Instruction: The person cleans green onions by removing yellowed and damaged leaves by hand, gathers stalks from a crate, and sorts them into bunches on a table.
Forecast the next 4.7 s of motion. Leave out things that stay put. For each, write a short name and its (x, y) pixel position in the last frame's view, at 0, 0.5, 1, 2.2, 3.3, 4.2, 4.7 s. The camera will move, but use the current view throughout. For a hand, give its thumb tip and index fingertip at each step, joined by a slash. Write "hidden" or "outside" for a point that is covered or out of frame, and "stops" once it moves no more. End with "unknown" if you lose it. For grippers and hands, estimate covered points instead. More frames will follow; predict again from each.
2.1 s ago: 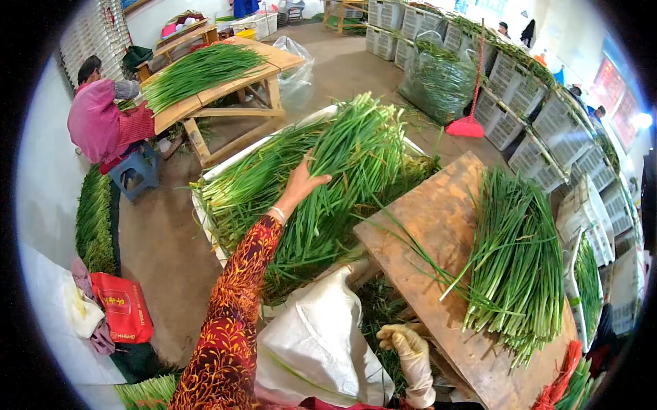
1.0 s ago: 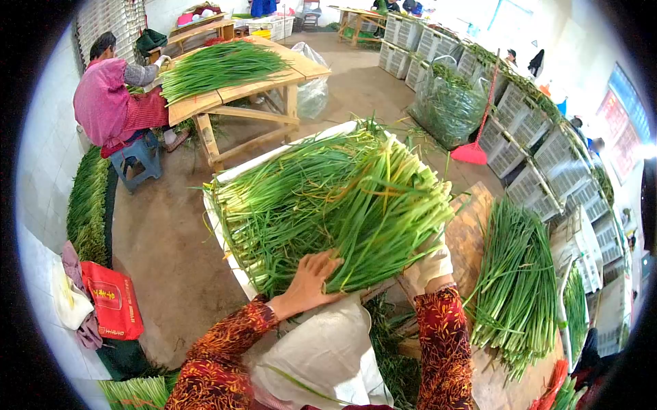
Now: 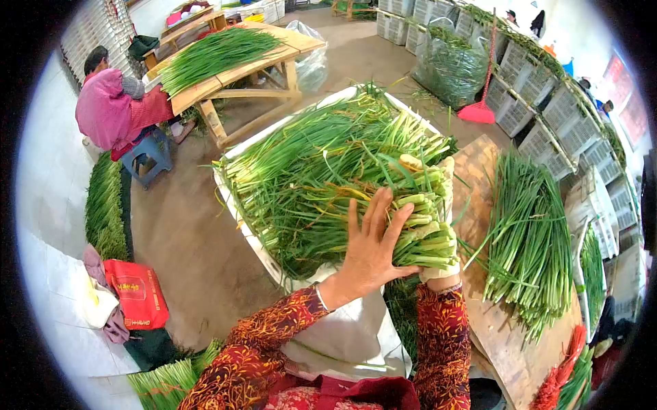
bunch of green onions: (375, 217) (364, 230) hidden (438, 250) (420, 310) (425, 317) (634, 253)
left hand: (417, 269)/(406, 203) (367, 266)/(328, 189) unknown
right hand: (430, 176)/(390, 177) (410, 196)/(355, 199) unknown

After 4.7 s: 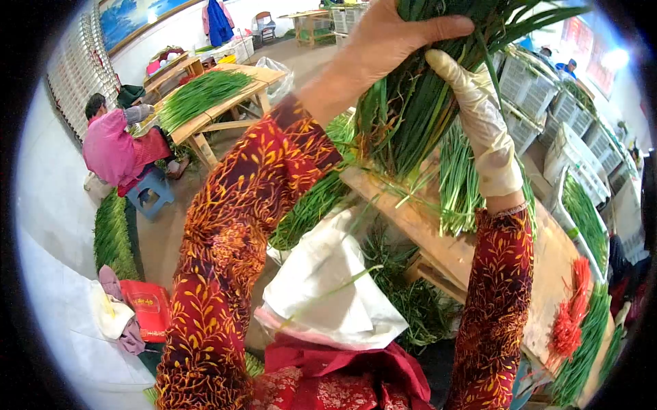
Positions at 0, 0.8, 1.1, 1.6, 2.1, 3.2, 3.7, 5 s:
bunch of green onions: (421, 77) (398, 105) (371, 147) (367, 149) (349, 121) (376, 141) (351, 144) (361, 145)
left hand: (462, 30)/(455, 5) (414, 60)/(418, 58) (397, 69)/(408, 43) (368, 25)/(366, 34) outside/(332, 12) (342, 33)/(355, 27) (334, 45)/(345, 53) (336, 60)/(361, 68)
right hand: (435, 58)/(422, 37) (415, 67)/(396, 59) (445, 113)/(445, 80) (397, 264)/(394, 249) (408, 278)/(415, 261) (470, 223)/(450, 206) (438, 245)/(439, 239) (428, 190)/(427, 189)

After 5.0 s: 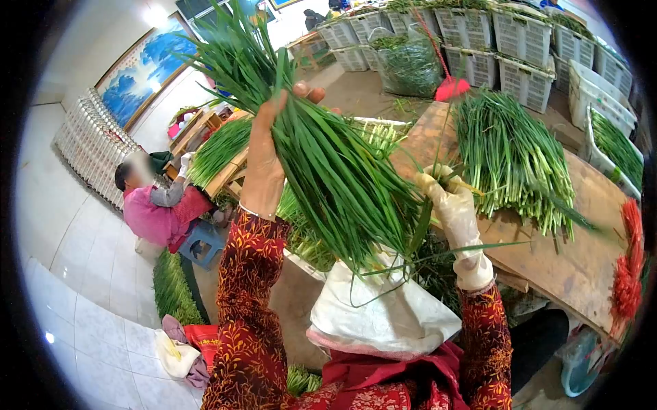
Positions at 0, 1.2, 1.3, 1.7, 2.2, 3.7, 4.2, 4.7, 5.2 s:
bunch of green onions: (323, 159) (309, 173) (301, 169) (313, 163) (320, 161) (321, 177) (338, 152) (444, 152) (388, 191)
left hand: (269, 95)/(297, 90) (230, 83)/(237, 89) (223, 86)/(231, 94) (226, 78)/(235, 86) (240, 68)/(273, 58) (234, 97)/(252, 96) (325, 72)/(333, 81) (483, 148)/(436, 71) (363, 96)/(376, 94)
right hand: (420, 180)/(422, 178) (492, 260)/(476, 281) (458, 294)/(458, 301) (424, 225)/(425, 217) (399, 213)/(402, 202) (443, 305)/(445, 319) (365, 201)/(399, 108) (412, 163)/(416, 124) (412, 236)/(402, 186)

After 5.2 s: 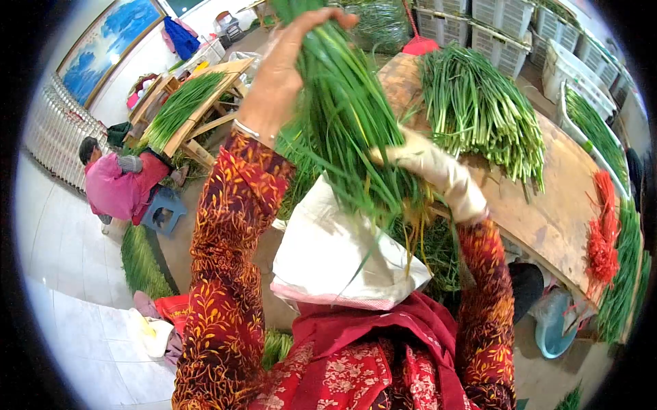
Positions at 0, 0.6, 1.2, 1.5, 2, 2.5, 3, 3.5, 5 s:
bunch of green onions: (349, 113) (292, 111) (296, 105) (283, 104) (280, 95) (289, 95) (300, 100) (281, 110) (278, 117)
left hand: (324, 17)/(338, 19) (216, 44)/(223, 48) (238, 24)/(245, 28) (208, 34)/(213, 38) (206, 22)/(213, 25) (224, 26)/(235, 25) (233, 20)/(241, 18) (207, 34)/(211, 37) (203, 42)/(209, 43)
right hand: (376, 158)/(364, 113) (434, 224)/(426, 228) (356, 191)/(355, 172) (435, 264)/(438, 253) (380, 148)/(375, 139) (389, 151)/(375, 141) (427, 131)/(414, 150) (421, 227)/(416, 233) (411, 234)/(410, 236)

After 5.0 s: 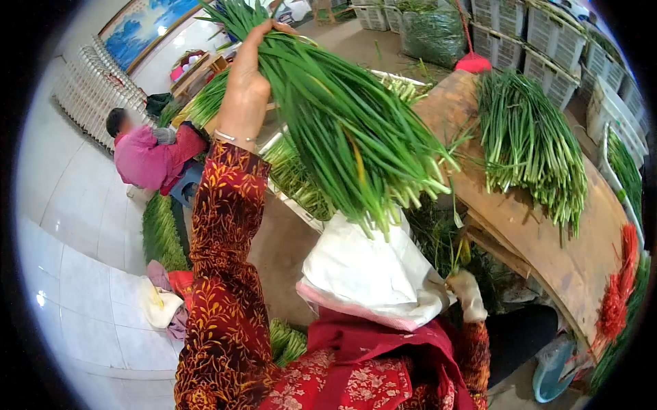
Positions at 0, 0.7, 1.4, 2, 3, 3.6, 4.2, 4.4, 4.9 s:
bunch of green onions: (339, 118) (371, 117) (357, 109) (354, 97) (331, 117) (348, 126) (341, 95) (341, 91) (349, 85)
handful of damaged onion leaves: hidden hidden hidden hidden (435, 202) (458, 251) (433, 215) (430, 203) (426, 198)
left hand: (266, 23)/(273, 25) (305, 14)/(319, 21) (294, 20)/(303, 25) (292, 15)/(300, 22) (250, 33)/(257, 39) (274, 22)/(281, 31) (261, 15)/(276, 22) (263, 13)/(277, 19) (275, 4)/(286, 10)
right hand: (445, 258)/(444, 260) (462, 191)/(444, 188) (420, 209)/(418, 205) (420, 173)/(415, 175) (425, 188)/(402, 178) (439, 257)/(427, 239) (423, 183)/(402, 176) (415, 171)/(403, 178) (405, 161)/(394, 165)

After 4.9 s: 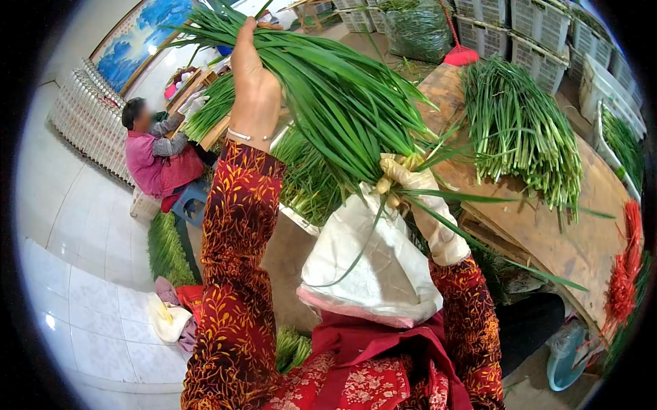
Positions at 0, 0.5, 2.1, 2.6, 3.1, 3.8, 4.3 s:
bunch of green onions: (328, 92) (340, 92) (336, 98) (327, 107) (314, 119) (304, 128) (430, 106)
left hand: (252, 22)/(263, 27) (259, 16)/(274, 21) (224, 8)/(243, 6) (225, 23)/(235, 27) (203, 33)/(213, 32) (191, 43)/(199, 40) (416, 9)/(430, 16)
right hand: (388, 159)/(379, 164) (395, 161)/(391, 163) (372, 213)/(368, 203) (440, 248)/(451, 227) (416, 243)/(414, 243) (441, 247)/(443, 262) (450, 286)/(449, 282)

